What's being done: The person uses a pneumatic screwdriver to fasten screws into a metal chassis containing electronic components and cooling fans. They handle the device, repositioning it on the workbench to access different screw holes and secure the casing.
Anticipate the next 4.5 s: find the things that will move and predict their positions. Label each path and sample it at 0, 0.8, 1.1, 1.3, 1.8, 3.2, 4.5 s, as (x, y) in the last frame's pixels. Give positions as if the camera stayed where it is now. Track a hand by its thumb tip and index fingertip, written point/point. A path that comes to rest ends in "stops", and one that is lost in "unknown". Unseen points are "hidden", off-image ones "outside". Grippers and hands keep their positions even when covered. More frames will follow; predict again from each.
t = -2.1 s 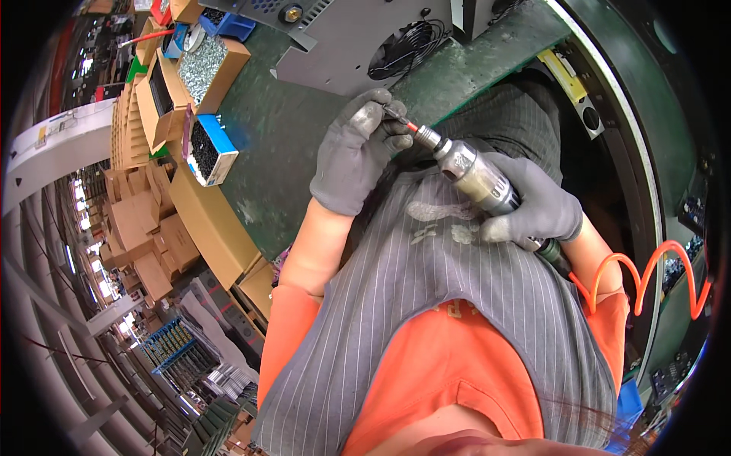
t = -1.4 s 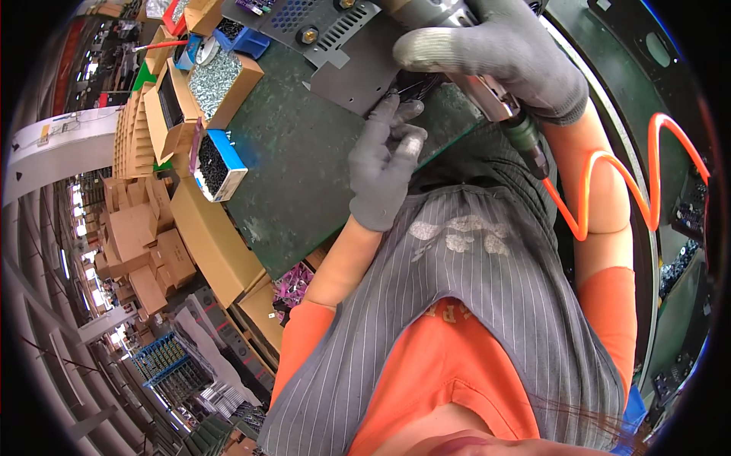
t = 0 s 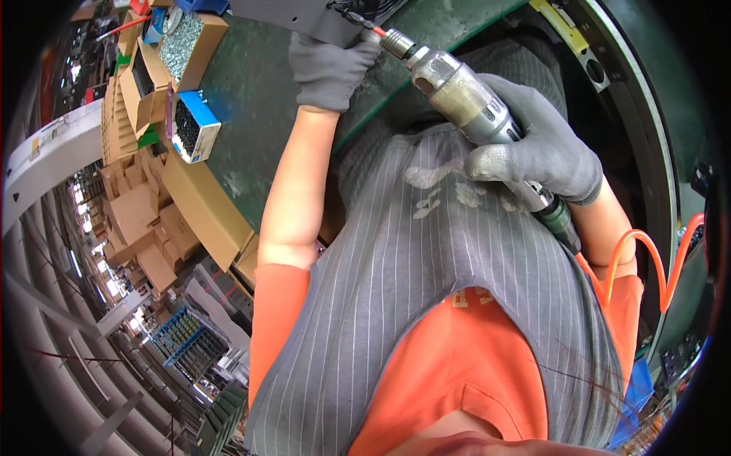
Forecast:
silver pneumatic screwdriver: (471, 108) (481, 107) (490, 110) (491, 107) (491, 112) (492, 109) (450, 133)
gray metal chassis with fan and red switch: (308, 14) outside stops
left hand: (383, 32)/(348, 9) (331, 53)/(313, 19) (203, 106)/(198, 94) (196, 46)/(190, 36) outside (213, 74)/(215, 70) (322, 67)/(352, 72)
right hand: (475, 171)/(451, 102) (496, 171)/(465, 95) (494, 151)/(478, 101) (496, 151)/(479, 102) (490, 149)/(481, 116) (495, 148)/(479, 106) (466, 201)/(429, 127)

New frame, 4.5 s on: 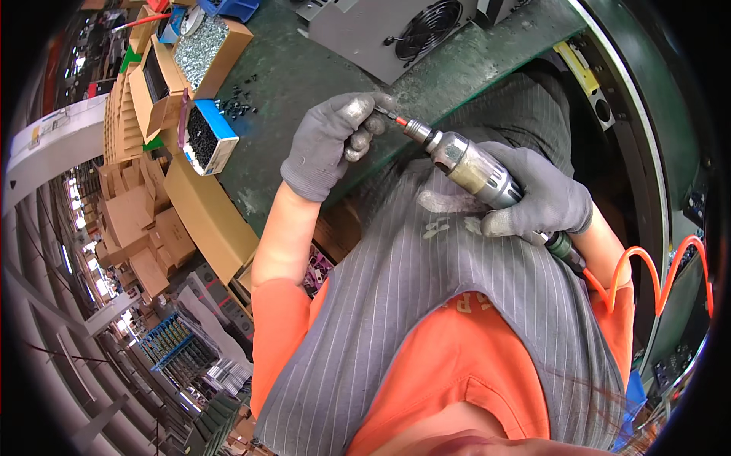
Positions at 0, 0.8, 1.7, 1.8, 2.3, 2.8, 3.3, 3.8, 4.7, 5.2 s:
silver pneumatic screwdriver: (480, 173) (485, 148) (488, 151) (494, 160) (466, 174) (475, 176) (531, 128) (525, 104) (544, 107) (558, 104)
gray metal chassis with fan and red switch: (383, 28) (362, 29) (377, 9) (377, 9) (377, 9) (377, 9) outside (351, 5) (353, 7) outside
small black screw: (378, 109) (408, 66) (408, 64) (408, 64) (408, 63) (408, 63) (408, 63) (408, 63) hidden hidden
small black screw: hidden hidden hidden hidden (349, 107) (382, 118) (461, 40) (452, 27) hidden hidden
left hand: (364, 98)/(387, 103) (403, 90)/(383, 69) (256, 79)/(253, 71) (253, 77)/(250, 70) (343, 114)/(357, 75) (364, 116)/(393, 90) (282, 14)/outside (373, 37)/outside (381, 59)/(389, 12) (414, 55)/(438, 1)
right hand: (492, 237)/(458, 165) (486, 194)/(474, 148) (488, 196)/(476, 141) (493, 206)/(480, 148) (475, 229)/(449, 167) (481, 229)/(460, 172) (528, 171)/(519, 121) (523, 145)/(512, 107) (547, 158)/(523, 89) (574, 151)/(529, 85)

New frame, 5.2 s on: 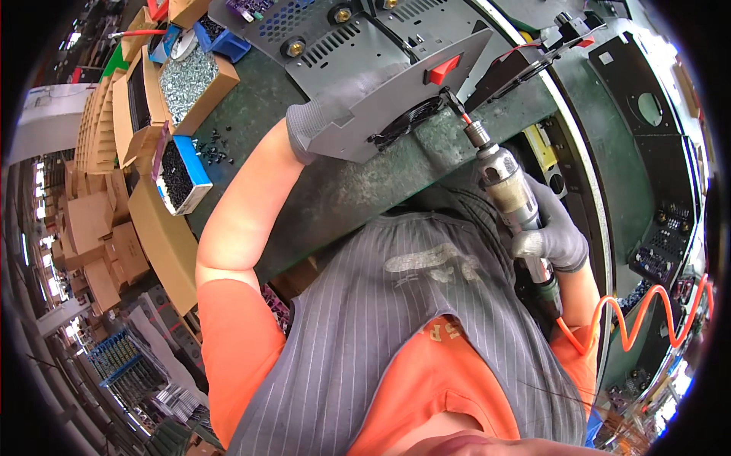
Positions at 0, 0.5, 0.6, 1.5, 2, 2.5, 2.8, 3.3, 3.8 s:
silver pneumatic screwdriver: (512, 199) (544, 225) (556, 232) (586, 220) (593, 188) stops
gray metal chassis with fan and red switch: (365, 74) (369, 76) (375, 70) (324, 76) (326, 68) (324, 78) (324, 74) (342, 63) (373, 91)
left hand: (389, 140)/(424, 96) (386, 93)/(399, 75) (380, 85)/(392, 76) (368, 91)/(369, 78) (360, 91)/(363, 79) (351, 93)/(355, 93) (360, 85)/(362, 80) (368, 75)/(368, 54) (463, 90)/(462, 37)
right hand: (516, 249)/(489, 177) (539, 271)/(528, 212) (551, 270)/(544, 221) (563, 214)/(568, 221) (547, 65)/(544, 48) (533, 6)/outside (542, 19)/(536, 10) (573, 58)/(574, 51) (624, 124)/(622, 106)

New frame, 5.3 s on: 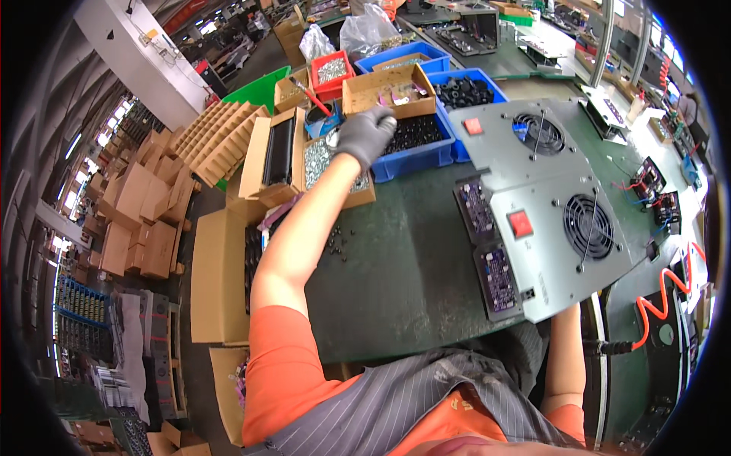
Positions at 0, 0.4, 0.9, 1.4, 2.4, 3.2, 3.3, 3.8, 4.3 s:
gray metal chassis with fan and red switch: (543, 251) (552, 261) (547, 271) (536, 273) (551, 255) stops
gray metal chassis with fan and red switch: (503, 160) (508, 167) (504, 168) (496, 156) (524, 172) (510, 172) stops
bent metal strip with purple sleeve: hidden hidden hidden (363, 55) (426, 242) (493, 189) (507, 184) hidden hidden
bent metal strip with purple sleeve: hidden hidden hidden hidden (419, 261) (424, 245) (424, 245) hidden hidden
left hand: (393, 120)/(388, 115) (392, 90)/(374, 91) (397, 93)/(378, 94) (375, 58)/(366, 55) (406, 269)/(409, 251) (474, 180)/(470, 176) (498, 171)/(493, 166) (521, 157)/(516, 155) (523, 162)/(520, 160)
right hand: (558, 243)/(556, 226) (552, 263)/(551, 247) (546, 271)/(546, 254) (544, 277)/(544, 258) (545, 259)/(544, 235) (529, 216)/(527, 197) (531, 195)/(529, 179) (529, 171)/(528, 166) (531, 172)/(532, 171)

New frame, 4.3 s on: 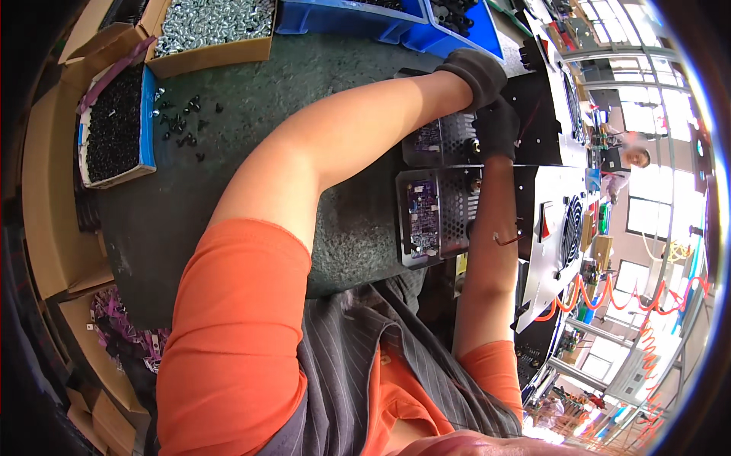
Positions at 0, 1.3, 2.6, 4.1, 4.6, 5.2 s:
bent metal strip with purple sleeve: hidden (335, 147) (358, 153) hidden hidden hidden
left hand: (485, 90)/(479, 85) (307, 154)/(318, 124) (329, 151)/(324, 140) (497, 164)/(490, 158) (388, 114)/(396, 100) (368, 143)/(379, 130)
right hand: (481, 101)/(480, 99) (469, 98)/(483, 111) (480, 185)/(477, 166) (485, 174)/(489, 163) (475, 171)/(485, 169) (467, 182)/(480, 185)

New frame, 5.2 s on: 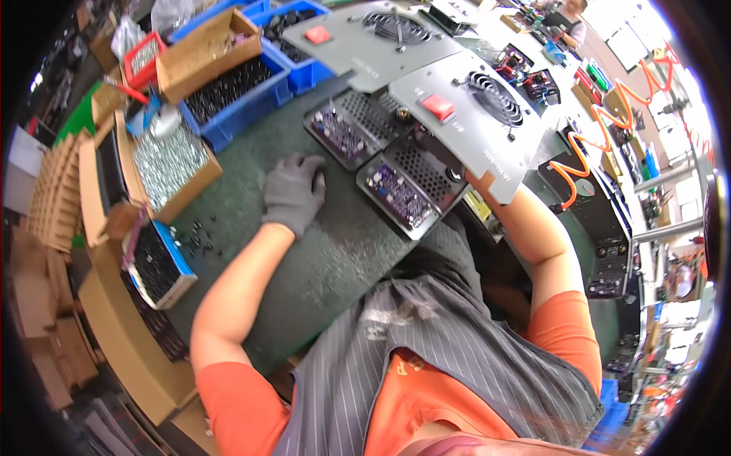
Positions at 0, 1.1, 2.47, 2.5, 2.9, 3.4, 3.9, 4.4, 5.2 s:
gray metal chassis with fan and red switch: (451, 148) (463, 134) (463, 27) stops
gray metal chassis with fan and red switch: (371, 74) (358, 31) outside stops
green conveyor pallet board: hidden (520, 89) (471, 76) (471, 76) (438, 46) (423, 27) stops
green conveyor pallet board: hidden (555, 216) (555, 216) (555, 216) (555, 216) (555, 216) (546, 220) (519, 164) (478, 135)
left hand: (319, 176)/(320, 162) (383, 54)/(393, 57) (481, 162)/(474, 150) (481, 161)/(473, 148) (426, 105)/(414, 94) (397, 81)/(390, 69) (400, 129)/(403, 115) (399, 123)/(401, 112) (394, 126)/(396, 113)
right hand: (420, 144)/(435, 138) (484, 259)/(481, 259) (528, 233)/(527, 232) (528, 233)/(527, 232) (527, 233)/(526, 232) (529, 232)/(528, 230) (540, 234)/(551, 228) (525, 166)/(510, 167) (564, 256)/(570, 256)

